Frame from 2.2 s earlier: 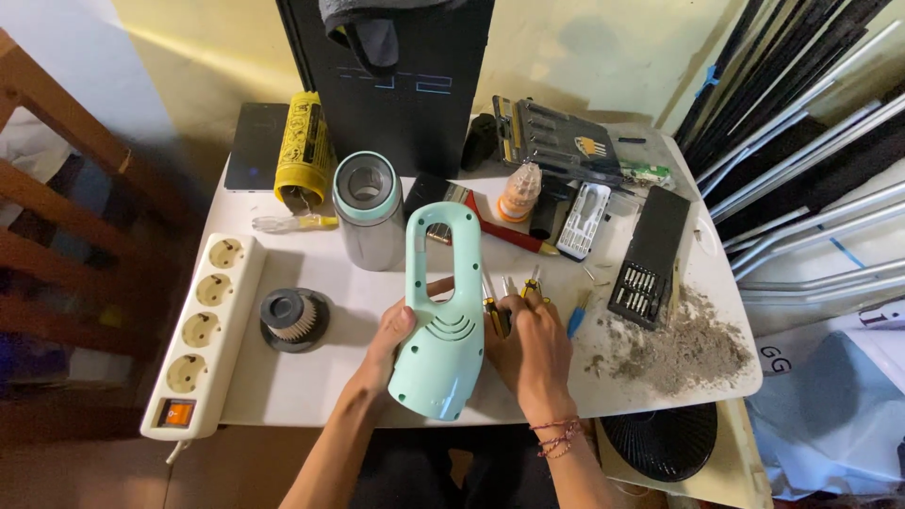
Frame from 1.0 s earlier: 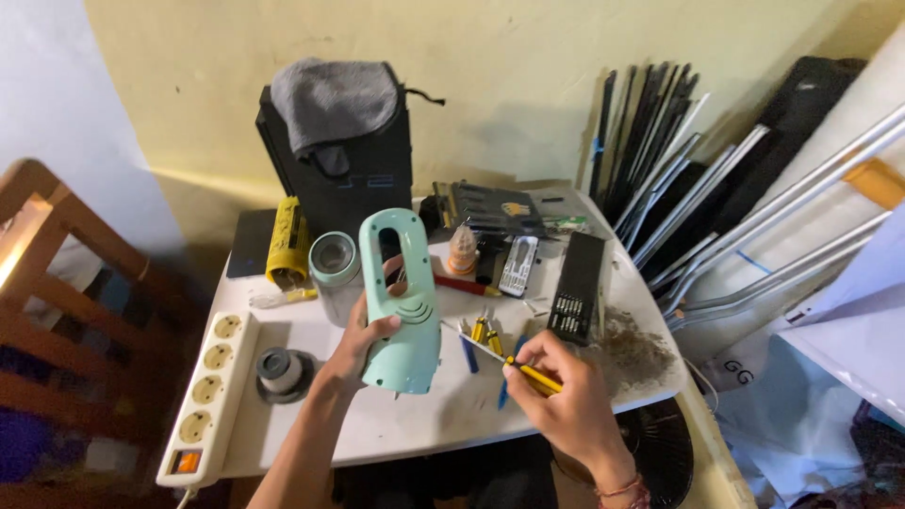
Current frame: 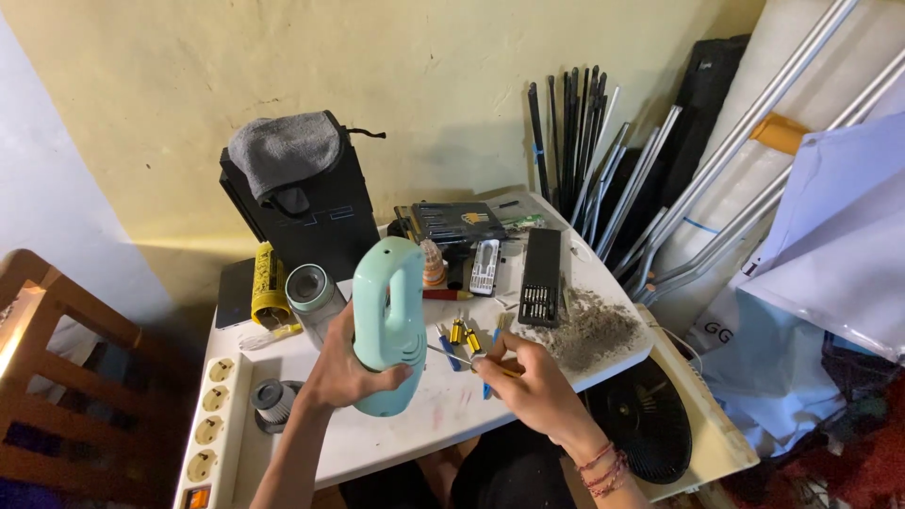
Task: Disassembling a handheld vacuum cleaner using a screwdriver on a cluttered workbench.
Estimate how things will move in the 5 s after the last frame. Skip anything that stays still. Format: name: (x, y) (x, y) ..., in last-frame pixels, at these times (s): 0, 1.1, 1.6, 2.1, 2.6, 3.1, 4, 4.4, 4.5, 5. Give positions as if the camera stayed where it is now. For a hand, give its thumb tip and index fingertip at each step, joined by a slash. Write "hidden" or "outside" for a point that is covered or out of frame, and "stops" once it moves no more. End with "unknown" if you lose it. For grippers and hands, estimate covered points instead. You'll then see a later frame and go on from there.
mint green handheld vacuum body: (389, 328) (384, 327) (393, 330) (386, 324) (380, 325) (390, 330) (369, 335) (379, 360) stops
long yellow and black screwdriver: (477, 363) (467, 367) (465, 355) (460, 342) (442, 340) (451, 345) (456, 329) (411, 343) (406, 339) (386, 323)
left hand: (403, 372)/(394, 294) (400, 363)/(390, 285) (405, 368)/(402, 296) (400, 363)/(402, 316) (394, 359)/(385, 285) (401, 370)/(400, 311) (361, 360)/(390, 299) (364, 373)/(395, 329) (360, 374)/(389, 328) (365, 378)/(394, 333)
right hand: (478, 368)/(493, 376) (468, 388)/(483, 388) (478, 366)/(480, 370) (466, 368)/(477, 364) (459, 372)/(468, 372) (466, 375)/(479, 373) (474, 361)/(468, 347) (428, 372)/(426, 353) (432, 368)/(425, 351) (446, 339)/(441, 347)

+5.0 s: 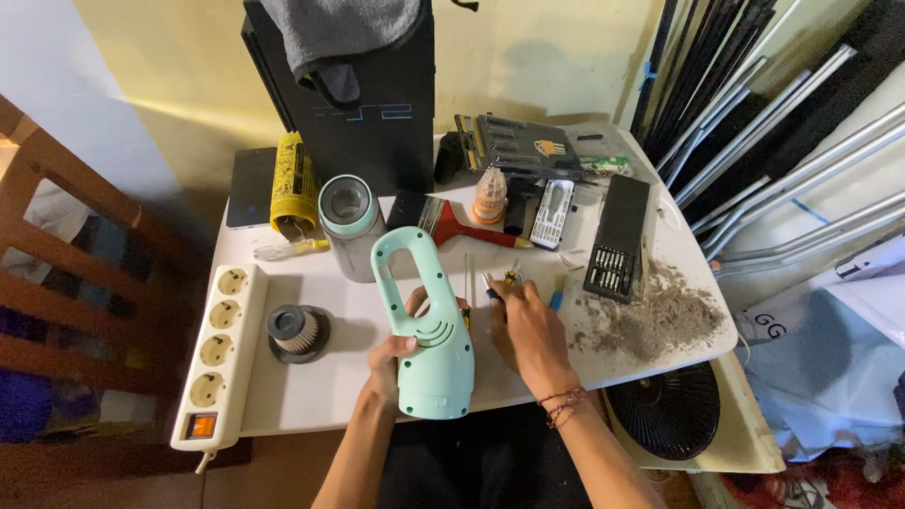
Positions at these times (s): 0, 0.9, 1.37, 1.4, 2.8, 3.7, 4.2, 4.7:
mint green handheld vacuum body: (426, 327) (425, 327) (426, 328) (425, 327) (436, 312) (481, 365) (474, 345) (453, 332)
stubby yellow and black screwdriver: (511, 279) (509, 313) (484, 348) (483, 350) (497, 326) (532, 333) (535, 350) (514, 335)
left hand: (414, 346)/(445, 284) (409, 348)/(447, 286) (412, 350)/(446, 287) (413, 349)/(445, 287) (416, 324)/(443, 275) (531, 410)/(521, 375) (500, 389)/(479, 292) (485, 383)/(461, 311)
right hand: (500, 295)/(492, 302) (524, 316)/(522, 302) (482, 364)/(487, 339) (479, 365)/(483, 338) (494, 334)/(502, 324) (548, 303)/(558, 347) (546, 327)/(555, 352) (531, 331)/(531, 360)

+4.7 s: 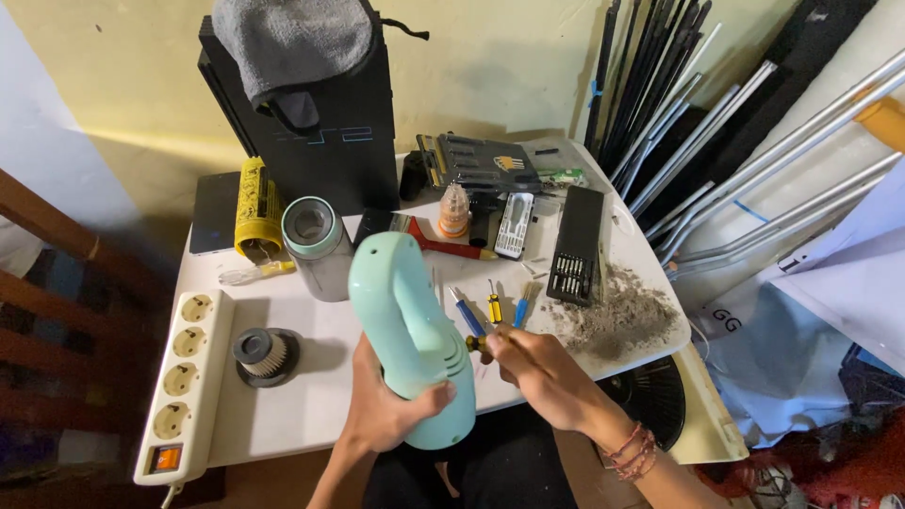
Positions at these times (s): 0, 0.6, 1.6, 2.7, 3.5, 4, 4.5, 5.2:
stubby yellow and black screwdriver: (479, 344) (493, 346) (497, 362) (490, 368) (501, 353) (495, 361) (490, 339) (486, 350)
left hand: (449, 392)/(425, 323) (444, 392)/(420, 295) (444, 399)/(430, 301) (435, 392)/(434, 306) (455, 399)/(446, 329) (431, 380)/(441, 306) (454, 382)/(432, 299) (427, 365)/(439, 303)
right hand: (494, 338)/(496, 367) (498, 359)/(489, 330) (492, 371)/(490, 362) (495, 385)/(489, 350) (504, 360)/(500, 358) (506, 375)/(500, 344) (496, 331)/(517, 355) (508, 356)/(492, 331)

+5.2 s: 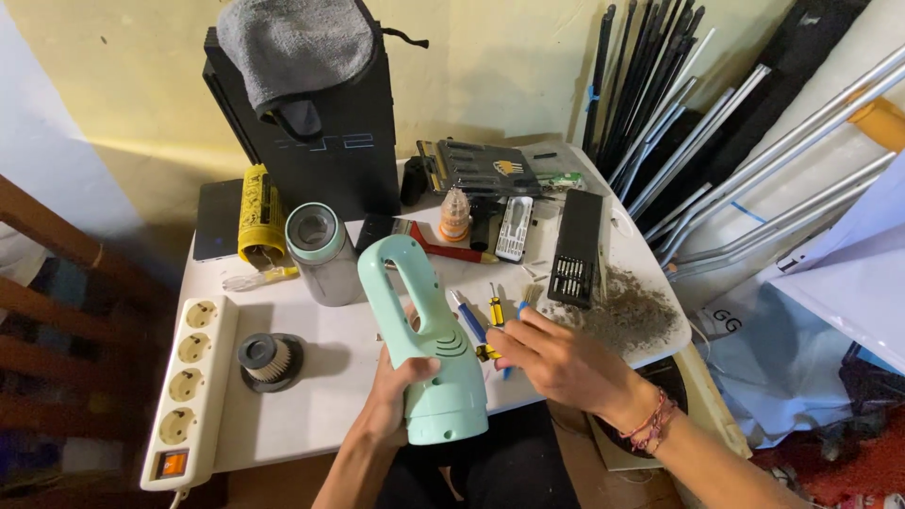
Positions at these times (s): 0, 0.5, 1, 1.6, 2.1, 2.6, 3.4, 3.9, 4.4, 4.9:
mint green handheld vacuum body: (427, 344) (423, 340) (419, 339) (404, 334) (413, 334) (420, 328) (428, 323) (426, 326) (426, 328) (434, 329)
stubby yellow and black screwdriver: (489, 352) (488, 343) (489, 344) (476, 332) (487, 337) (484, 329) (501, 328) (493, 327) (489, 336) (504, 325)
left hand: (431, 367)/(442, 306) (448, 380)/(435, 304) (428, 369)/(425, 297) (417, 367)/(407, 284) (425, 370)/(423, 289) (442, 364)/(433, 297) (440, 355)/(433, 276) (431, 355)/(433, 280) (427, 355)/(432, 289) (443, 360)/(435, 285)
right hand: (511, 357)/(494, 333) (496, 335)/(506, 336) (493, 355)/(491, 337) (492, 339)/(499, 339) (499, 351)/(503, 325) (496, 325)/(499, 324) (503, 339)/(501, 321) (496, 326)/(512, 322) (502, 342)/(488, 334) (508, 331)/(516, 316)

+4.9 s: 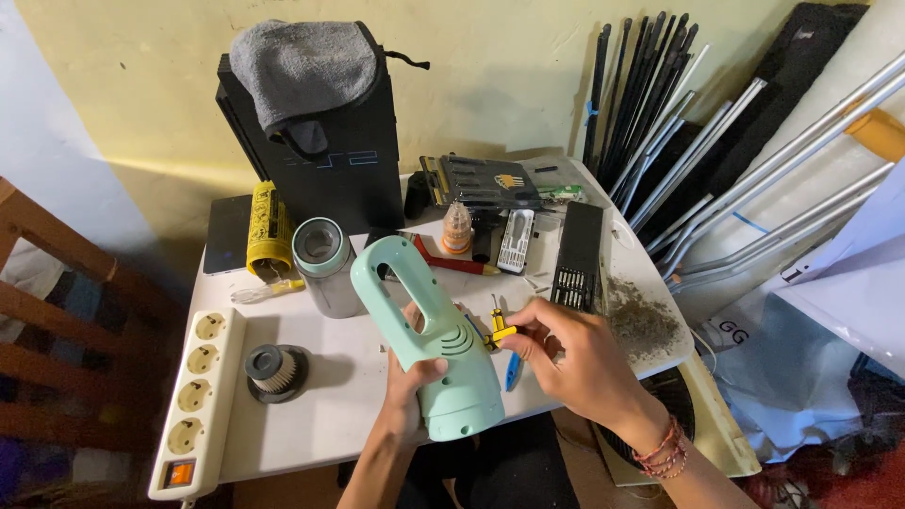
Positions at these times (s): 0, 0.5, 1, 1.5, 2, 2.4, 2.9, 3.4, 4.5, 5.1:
stubby yellow and black screwdriver: (502, 335) (498, 345) (493, 344) (496, 342) (497, 343) (497, 352) (498, 350) (499, 353) (499, 350) (503, 345)
left hand: (442, 369)/(435, 297) (428, 377)/(432, 302) (429, 374)/(432, 303) (430, 374)/(439, 305) (427, 377)/(430, 305) (426, 378)/(433, 308) (433, 379)/(443, 310) (429, 381)/(444, 312) stops
right hand: (506, 340)/(514, 326) (497, 368)/(492, 335) (507, 352)/(505, 343) (502, 351)/(516, 339) (499, 359)/(518, 338) (501, 370)/(498, 348) (512, 366)/(516, 354) (511, 367)/(511, 352) (497, 370)/(506, 341) (512, 358)/(521, 337)

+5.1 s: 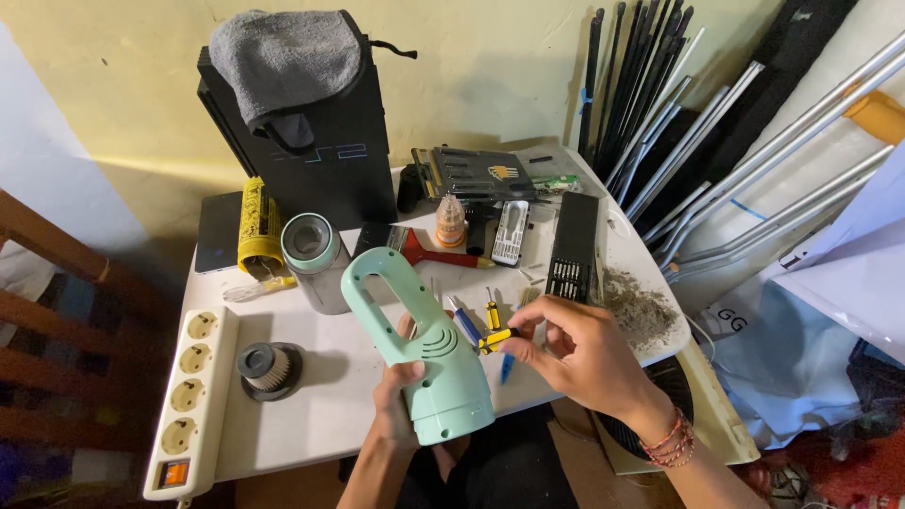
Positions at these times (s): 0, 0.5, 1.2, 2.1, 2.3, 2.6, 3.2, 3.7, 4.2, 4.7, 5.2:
mint green handheld vacuum body: (424, 346) (424, 348) (425, 351) (444, 350) (441, 349) (441, 351) (438, 356) (425, 360) (418, 357) (416, 357) (404, 354)
stubby yellow and black screwdriver: (498, 338) (497, 338) (497, 348) (516, 349) (513, 346) (512, 341) (508, 351) (499, 356) (490, 354) (476, 352) (472, 343)
left hand: (419, 370)/(433, 308) (420, 372)/(435, 309) (421, 375)/(439, 312) (441, 378)/(454, 307) (436, 374)/(447, 310) (437, 376)/(450, 313) (431, 384)/(447, 310) (419, 390)/(438, 308) (410, 383)/(434, 315) (408, 387)/(429, 315) (398, 383)/(421, 315)
right hand: (507, 351)/(516, 330) (510, 352)/(514, 333) (508, 363)/(500, 335) (525, 361)/(516, 337) (518, 367)/(508, 330) (520, 352)/(524, 336) (522, 361)/(521, 343) (515, 366)/(516, 349) (500, 372)/(492, 343) (490, 359)/(489, 346) (495, 346)/(475, 330)

